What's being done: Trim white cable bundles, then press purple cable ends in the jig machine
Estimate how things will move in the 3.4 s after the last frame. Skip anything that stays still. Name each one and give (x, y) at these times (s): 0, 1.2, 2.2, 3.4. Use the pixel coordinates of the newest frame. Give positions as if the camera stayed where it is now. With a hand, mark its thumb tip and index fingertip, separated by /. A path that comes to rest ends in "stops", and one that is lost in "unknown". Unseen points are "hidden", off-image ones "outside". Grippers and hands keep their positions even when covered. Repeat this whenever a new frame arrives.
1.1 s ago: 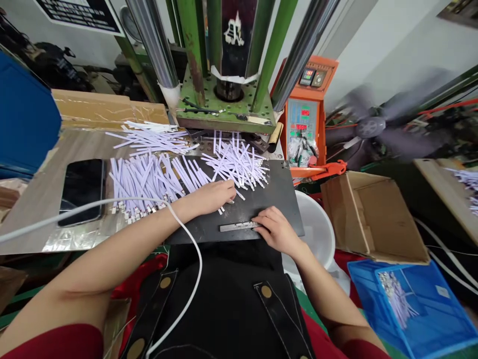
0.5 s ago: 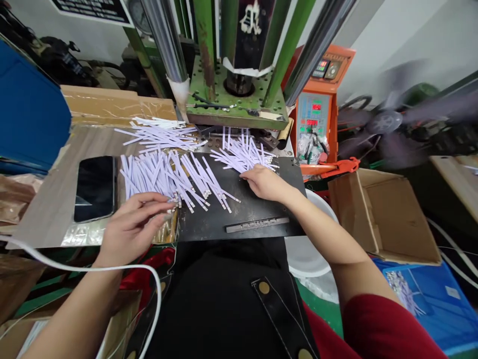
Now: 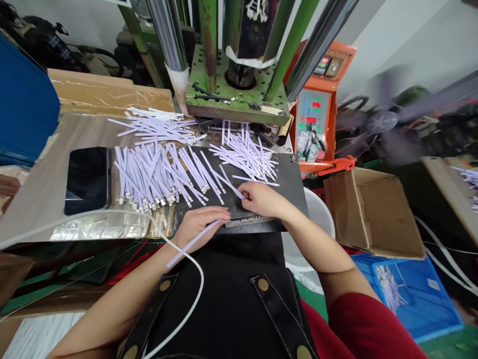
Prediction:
slotted metal jig bar: (251, 220) (256, 217) (248, 216) (236, 216)
short purple cable: (194, 242) (269, 238) stops
short purple cable: (231, 185) (297, 235) (282, 235) (275, 239)
short purple cable: hidden hidden (205, 174) (236, 239)
left hand: (225, 218)/(231, 221) (221, 191)/(229, 183) (207, 193)/(203, 177) (214, 205)/(213, 203)
right hand: (246, 200)/(239, 199) (277, 222)/(271, 224) (269, 216)/(264, 212) (259, 216)/(256, 211)

